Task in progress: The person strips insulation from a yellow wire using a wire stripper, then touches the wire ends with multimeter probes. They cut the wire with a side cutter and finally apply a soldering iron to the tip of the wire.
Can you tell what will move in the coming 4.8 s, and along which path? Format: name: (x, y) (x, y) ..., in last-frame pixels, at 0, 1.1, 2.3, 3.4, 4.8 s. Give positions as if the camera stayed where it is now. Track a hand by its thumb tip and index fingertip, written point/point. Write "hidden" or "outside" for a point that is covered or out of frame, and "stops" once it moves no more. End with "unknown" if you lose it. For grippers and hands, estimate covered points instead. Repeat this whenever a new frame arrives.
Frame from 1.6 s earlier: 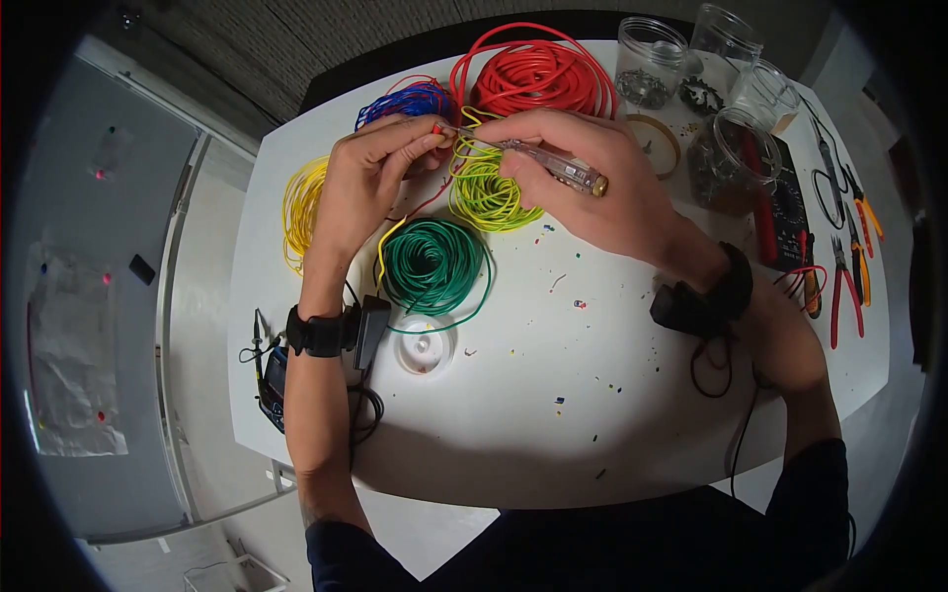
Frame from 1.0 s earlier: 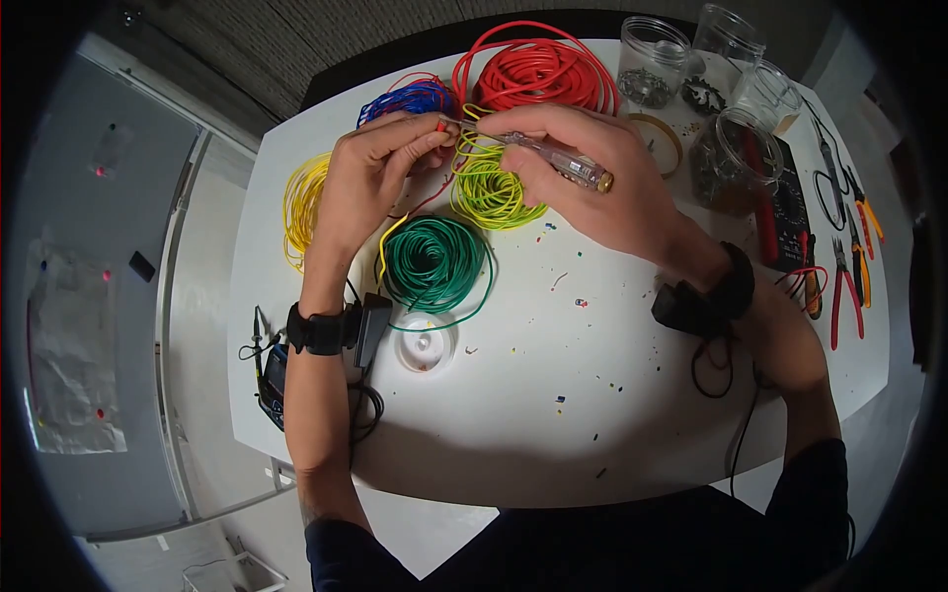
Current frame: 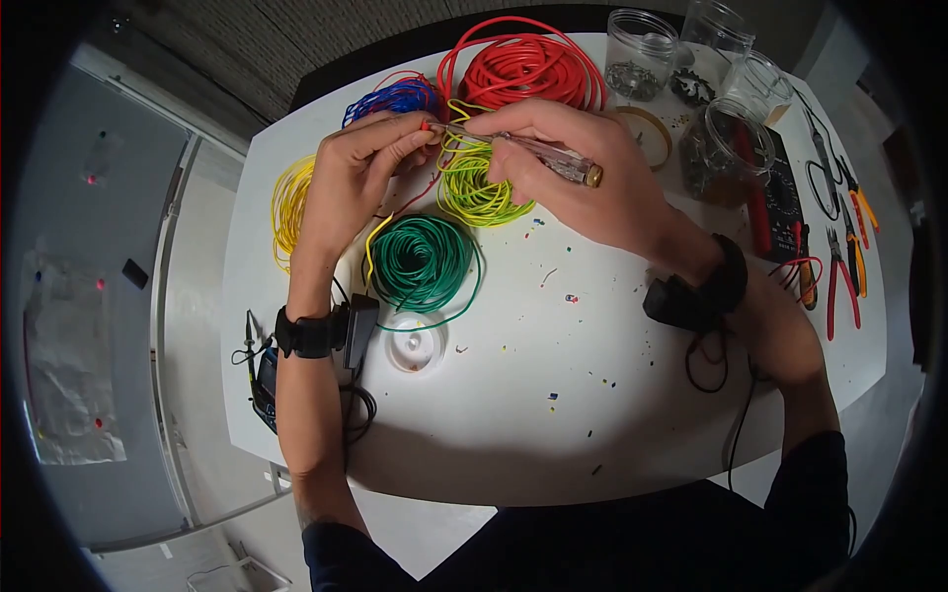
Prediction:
clear-handled tester screwdriver: (538, 152) (539, 102) (836, 258) (823, 248) (817, 244)
left hand: (418, 138)/(434, 127) (413, 136)/(421, 111) (615, 297)/(632, 272) (598, 353)/(619, 321) (602, 368)/(627, 330)
right hand: (503, 160)/(485, 139) (517, 128)/(497, 78) (822, 283)/(823, 257) (818, 271)/(820, 244) (759, 350)/(738, 343)

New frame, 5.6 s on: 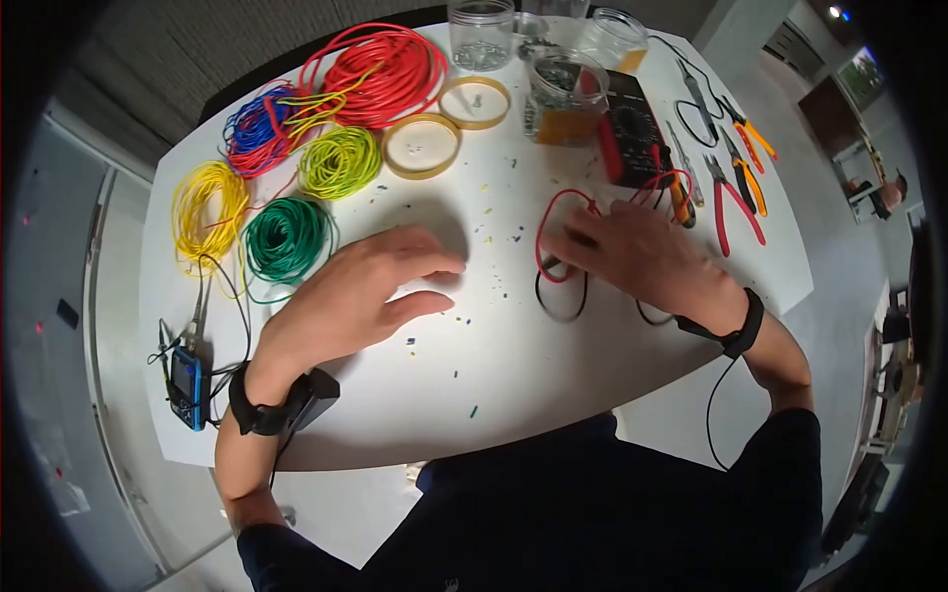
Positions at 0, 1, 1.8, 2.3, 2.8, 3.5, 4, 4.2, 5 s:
red multimeter probe with lead: (567, 244) (495, 270) (392, 199) (424, 259) (428, 267) (435, 280) (438, 284) stops
black multimeter probe with lead: (554, 258) (510, 264) (414, 195) (440, 257) (448, 263) (457, 279) (461, 283) stops
left hand: (443, 312)/(456, 271) (505, 308)/(493, 240) (406, 230)/(406, 206) (429, 277)/(438, 255) (441, 286)/(437, 264) (447, 295)/(443, 274) (449, 295)/(446, 275) (452, 295)/(447, 275) (455, 300)/(457, 280)
right hand: (595, 257)/(561, 240) (504, 315)/(506, 276) (683, 221)/(670, 180) (656, 111)/(662, 117) (629, 112)/(645, 123) (635, 128)/(652, 135) (640, 128)/(655, 131) (639, 134)/(660, 139) (636, 124)/(648, 121)

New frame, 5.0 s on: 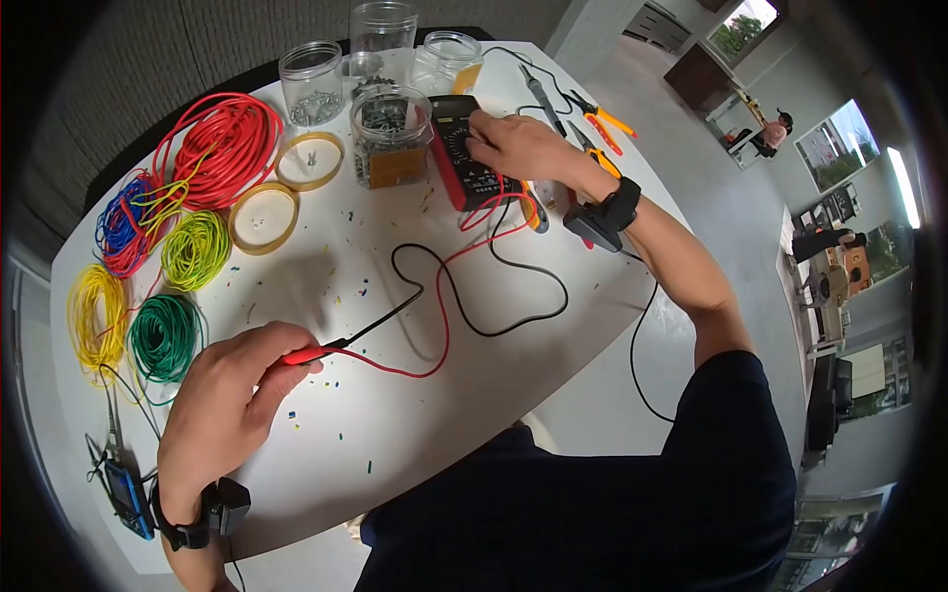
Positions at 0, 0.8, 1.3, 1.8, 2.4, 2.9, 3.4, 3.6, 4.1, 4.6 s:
red multimeter probe with lead: (298, 357) (283, 344) (266, 321) (173, 354) (95, 404) (98, 365) (105, 392) (90, 409) hidden hidden
black multimeter probe with lead: (323, 351) (302, 336) (280, 309) (221, 317) (212, 335) (169, 319) (176, 333) (170, 321) (191, 313) (186, 316)
left hand: (307, 372)/(304, 353) (297, 362)/(289, 342) (267, 350)/(267, 319) (187, 372)/(174, 349) (99, 407)/(86, 390) (98, 374)/(85, 358) (111, 389)/(103, 370) (96, 404)/(85, 394) unknown
right hand: (470, 144)/(484, 137) (459, 185)/(475, 183) (280, 355)/(285, 300) (253, 317)/(219, 298) (197, 321)/(192, 331) (160, 317)/(159, 334) (165, 342)/(153, 343) (153, 326)/(149, 323) (156, 306)/(159, 333) (150, 326)/(160, 351)

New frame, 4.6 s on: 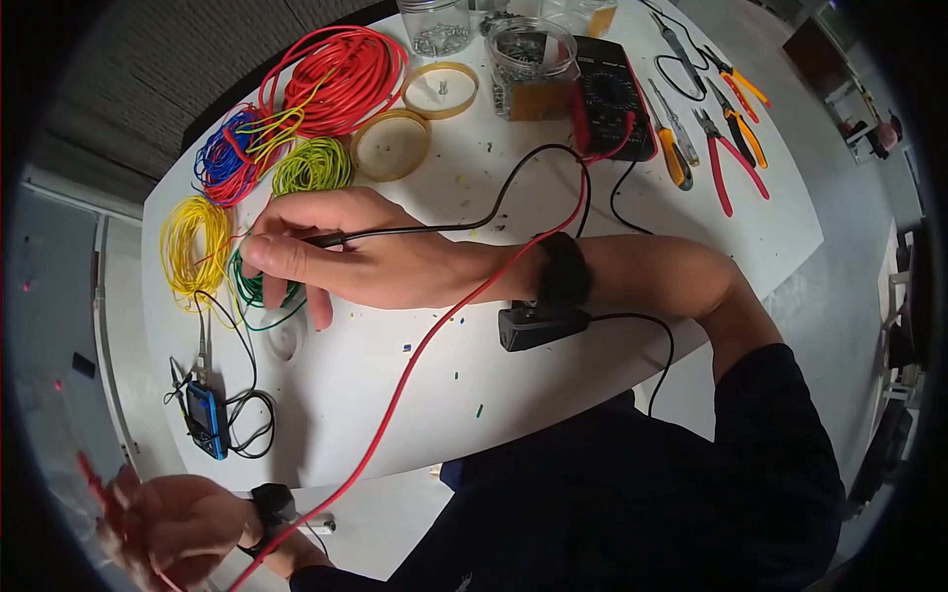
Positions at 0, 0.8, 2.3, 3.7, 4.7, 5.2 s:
red multimeter probe with lead: (113, 506) (195, 339) (246, 273) (248, 278) stops
black multimeter probe with lead: (302, 243) (292, 280) (358, 214) (342, 279) (351, 282) (351, 282)
left hand: (140, 547)/(122, 537) (191, 341)/(185, 329) (231, 266)/(243, 258) (233, 272)/(244, 263) stops
right hand: (257, 254)/(266, 280) (276, 295)/(255, 277) (323, 211)/(304, 193) (324, 294)/(314, 273) (330, 293)/(317, 278) (328, 296)/(323, 282)

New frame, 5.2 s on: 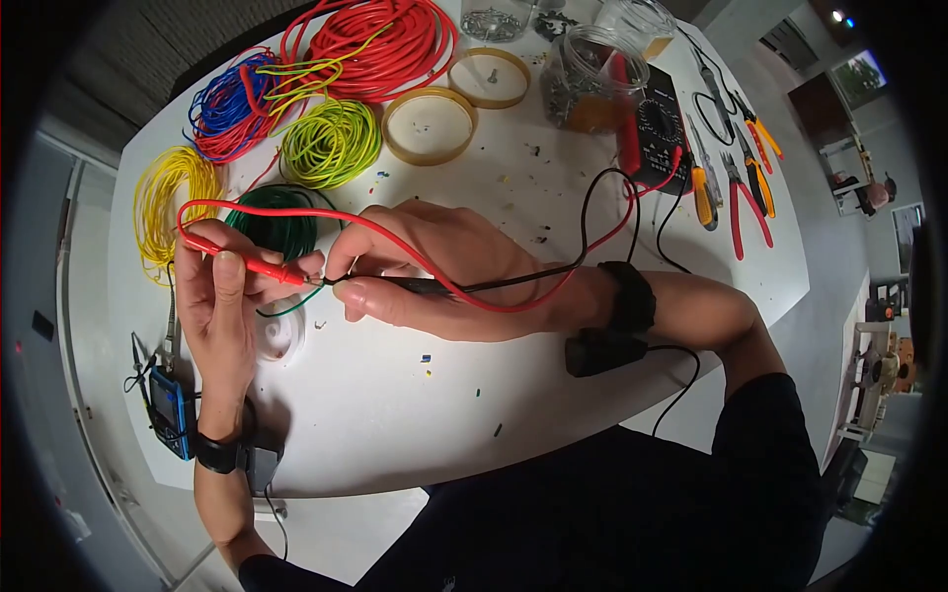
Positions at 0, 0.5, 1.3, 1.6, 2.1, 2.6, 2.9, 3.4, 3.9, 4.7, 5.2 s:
red multimeter probe with lead: (246, 262) (242, 262) (148, 282) (164, 250) (169, 240) (176, 255) (179, 254) (184, 259) stops
black multimeter probe with lead: (393, 283) (385, 285) (395, 252) (371, 251) (379, 245) (378, 245) (374, 242) (318, 223) (302, 237) (301, 240) (305, 244)
left hand: (221, 253)/(236, 240) (224, 252)/(233, 245) (149, 280)/(138, 259) (164, 255)/(160, 233) (168, 247)/(168, 223) (171, 260)/(170, 234) (174, 262)/(173, 237) (183, 262)/(180, 240) (181, 266)/(180, 241) (182, 265)/(180, 241) (174, 269)/(170, 242)
right hand: (361, 298)/(353, 277) (360, 297)/(340, 276) (364, 263)/(344, 232) (351, 269)/(326, 224) (350, 259)/(328, 222) (347, 260)/(320, 221) (339, 254)/(314, 213) (289, 237)/(278, 194) (277, 260)/(277, 215) (288, 266)/(278, 215) (288, 264)/(288, 219)

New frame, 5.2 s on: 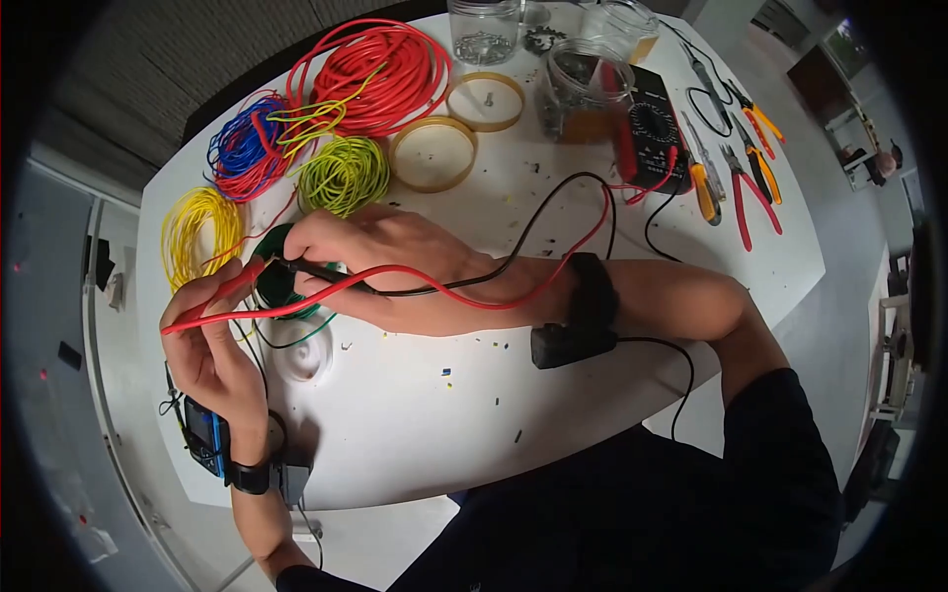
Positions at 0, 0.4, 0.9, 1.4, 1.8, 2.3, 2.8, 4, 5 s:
red multimeter probe with lead: (222, 293) (221, 293) (219, 294) (198, 287) (306, 99) (368, 34) (377, 102) (374, 165) (361, 168)
black multimeter probe with lead: (326, 274) (328, 270) (330, 272) (339, 238) (458, 133) (508, 80) (510, 83) (497, 100) (524, 179)
left hand: (209, 301)/(202, 277) (210, 301)/(204, 275) (211, 302)/(207, 276) (195, 280)/(186, 254) (305, 106)/(319, 82) (376, 34)/(385, 30) (381, 102)/(386, 91) (375, 170)/(362, 145) (362, 180)/(353, 154)
right hand: (312, 292)/(309, 253) (313, 292)/(311, 250) (315, 296)/(305, 251) (309, 261)/(303, 202) (426, 140)/(431, 106) (484, 78)/(488, 57) (486, 83)/(490, 59) (467, 100)/(458, 79) (490, 184)/(483, 155)

